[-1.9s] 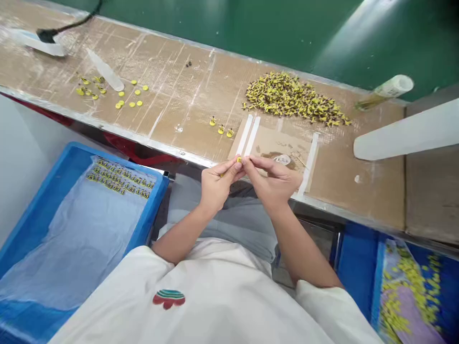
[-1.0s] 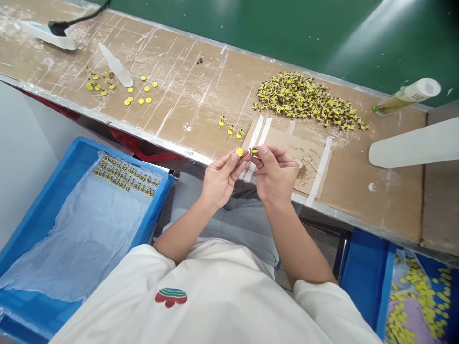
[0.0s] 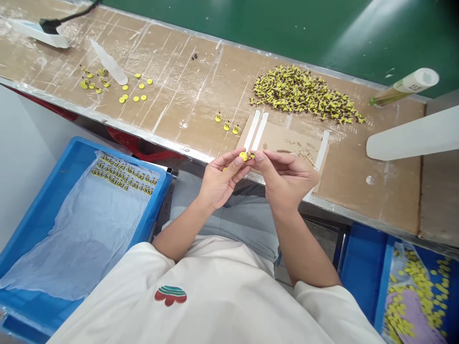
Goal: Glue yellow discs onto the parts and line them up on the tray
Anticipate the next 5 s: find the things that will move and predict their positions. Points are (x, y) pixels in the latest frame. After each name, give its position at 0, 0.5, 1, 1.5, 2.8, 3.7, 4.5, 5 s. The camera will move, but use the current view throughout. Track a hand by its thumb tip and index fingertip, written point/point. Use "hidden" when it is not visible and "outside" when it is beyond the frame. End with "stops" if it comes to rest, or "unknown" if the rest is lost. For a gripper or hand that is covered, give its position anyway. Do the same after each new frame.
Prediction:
yellow disc: (243, 156) (244, 156) (242, 158) (238, 155) (233, 154) (231, 150) (228, 140) (230, 138)
small yellow and brown part: (251, 156) (249, 155) (244, 156) (239, 154) (233, 152) (232, 149) (229, 137) (230, 135)
yellow disc: hidden hidden hidden hidden hidden hidden (195, 163) (204, 166)
left hand: (243, 158)/(243, 150) (244, 160)/(243, 150) (242, 161)/(240, 151) (239, 161)/(235, 149) (235, 159)/(232, 153) (231, 156)/(228, 149) (187, 147)/(199, 140) (196, 147)/(215, 140)
right hand: (259, 156)/(265, 153) (257, 157)/(263, 153) (251, 161)/(259, 156) (245, 157)/(251, 153) (241, 154)/(245, 150) (238, 150)/(243, 146) (230, 139)/(230, 135) (222, 162)/(223, 153)

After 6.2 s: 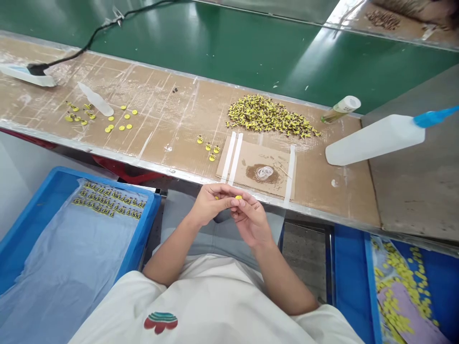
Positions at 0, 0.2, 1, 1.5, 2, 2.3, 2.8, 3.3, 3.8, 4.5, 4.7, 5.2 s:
yellow disc: (239, 198) (239, 197) (223, 173) (224, 172) (227, 173) (230, 175) (233, 174) (232, 173) (231, 174) (241, 184) stops
small yellow and brown part: hidden hidden hidden (287, 145) (278, 149) (283, 149) (274, 168) (276, 167) (279, 168) (247, 183) (246, 184) (242, 184)
left hand: (239, 202)/(241, 194) (241, 204)/(243, 194) (222, 175)/(222, 169) (221, 174)/(220, 168) (227, 177)/(225, 169) (231, 180)/(229, 171) (232, 178)/(231, 171) (234, 179)/(231, 171) (231, 177)/(231, 171) (241, 187)/(243, 178) stops
right hand: (239, 201)/(238, 195) (240, 198)/(239, 191) (288, 133)/(291, 136) (292, 149)/(288, 146) (281, 150)/(282, 146) (287, 149)/(289, 146) (278, 168)/(279, 166) (278, 169)/(279, 164) (283, 167)/(286, 164) (253, 183)/(259, 180) (252, 183)/(258, 180) (248, 185)/(253, 181)

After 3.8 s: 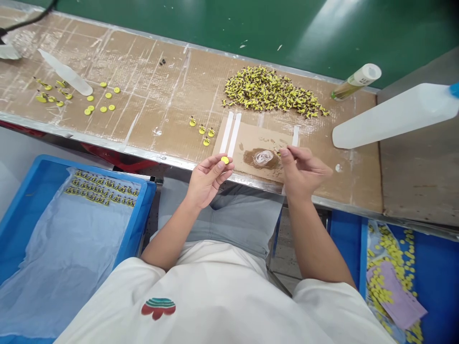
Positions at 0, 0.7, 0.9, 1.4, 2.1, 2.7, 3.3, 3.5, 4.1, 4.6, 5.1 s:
yellow disc: (225, 160) (236, 169) (236, 170) (234, 169) (225, 167) (215, 162) (204, 154) (203, 150) (215, 127) stops
small yellow and brown part: (279, 152) (243, 168) (242, 169) (237, 169) (226, 165) (216, 160) (206, 152) (206, 148) (215, 123) stops
yellow disc: hidden hidden hidden hidden hidden hidden hidden hidden (178, 176) (180, 176) (199, 175)
yellow disc: hidden hidden hidden hidden hidden hidden hidden hidden (179, 181) (180, 181) (192, 185)
left hand: (225, 163)/(225, 156) (235, 173)/(238, 164) (235, 173)/(237, 164) (233, 173)/(235, 164) (226, 174)/(225, 162) (217, 168)/(215, 157) (204, 160)/(201, 150) (202, 159)/(201, 148) (176, 155)/(186, 149) (176, 156)/(188, 149) (191, 155)/(206, 157)
right hand: (284, 150)/(287, 147) (249, 169)/(255, 165) (248, 169)/(254, 165) (243, 172)/(249, 167) (231, 169)/(237, 165) (222, 162)/(227, 159) (209, 155)/(214, 147) (210, 146)/(217, 140) (215, 123)/(218, 119) (194, 165)/(198, 153) (202, 177)/(207, 170)

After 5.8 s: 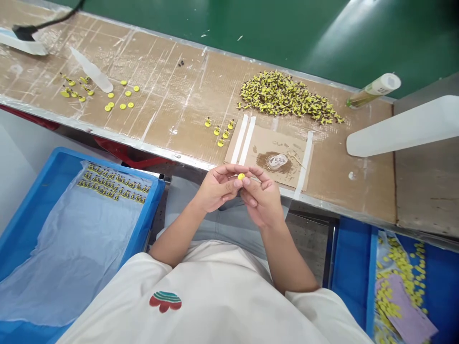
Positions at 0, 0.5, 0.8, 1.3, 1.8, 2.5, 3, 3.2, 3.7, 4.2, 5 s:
yellow disc: (241, 177) (243, 172) (238, 163) (235, 157) (235, 157) (241, 158) (242, 158) (241, 158) (241, 158) (242, 159) (254, 169)
small yellow and brown part: hidden hidden hidden (308, 115) (297, 127) (302, 129) (294, 153) (289, 156) (294, 152) (297, 153) (262, 168)
left hand: (243, 181)/(245, 171) (244, 175)/(246, 165) (240, 166)/(238, 158) (235, 159)/(234, 153) (236, 159)/(234, 153) (241, 163)/(240, 153) (244, 160)/(241, 153) (242, 160)/(240, 153) (241, 160)/(240, 153) (242, 161)/(240, 154) (251, 170)/(254, 163)
right hand: (244, 181)/(249, 170) (280, 161)/(281, 160) (298, 117)/(307, 112) (311, 116)/(310, 116) (299, 126)/(297, 128) (306, 132)/(306, 126) (294, 160)/(297, 154) (292, 160)/(295, 154) (294, 160)/(298, 151) (301, 158)/(305, 151) (269, 170)/(275, 163)

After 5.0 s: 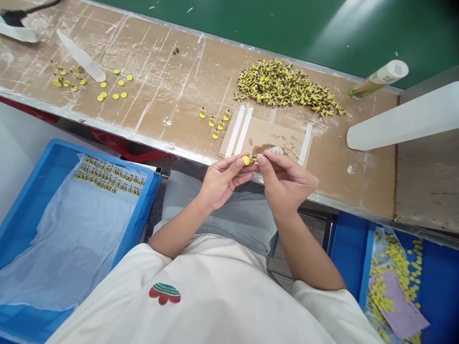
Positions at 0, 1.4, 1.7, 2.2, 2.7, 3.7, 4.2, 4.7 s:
yellow disc: (246, 161) (237, 157) (232, 156) (224, 155) (213, 149) (215, 141) stops
small yellow and brown part: (254, 159) (238, 156) (233, 155) (225, 154) (212, 149) (215, 139) (214, 142) (207, 142)
left hand: (243, 161)/(247, 154) (236, 161)/(238, 153) (233, 162)/(236, 152) (226, 161)/(226, 151) (215, 154)/(214, 145) (170, 143)/(188, 137) (166, 145)/(186, 138) (169, 146)/(194, 139)
right hand: (261, 161)/(267, 154) (244, 163)/(249, 156) (240, 161)/(243, 154) (232, 156)/(236, 151) (221, 151)/(225, 145) (221, 140)/(223, 134) (216, 145)/(218, 138) (193, 180)/(188, 170)

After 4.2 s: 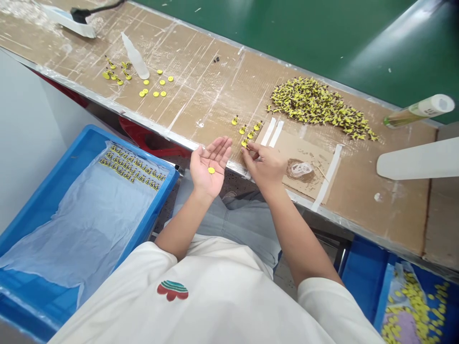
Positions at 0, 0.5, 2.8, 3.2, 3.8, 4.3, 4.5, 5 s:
yellow disc: (212, 170) (216, 173) (261, 155) (268, 157) (263, 154) (275, 153) (281, 149) (277, 146)
small yellow and brown part: hidden hidden hidden hidden hidden (331, 150) (335, 157) (316, 164)
left hand: (203, 145)/(223, 141) (207, 146)/(231, 143) (261, 155)/(261, 149) (268, 158)/(269, 150) (266, 161)/(263, 150) (276, 157)/(272, 148) (283, 152)/(280, 143) (278, 149)/(277, 142)
right hand: (246, 151)/(248, 144) (222, 182)/(220, 172) unknown

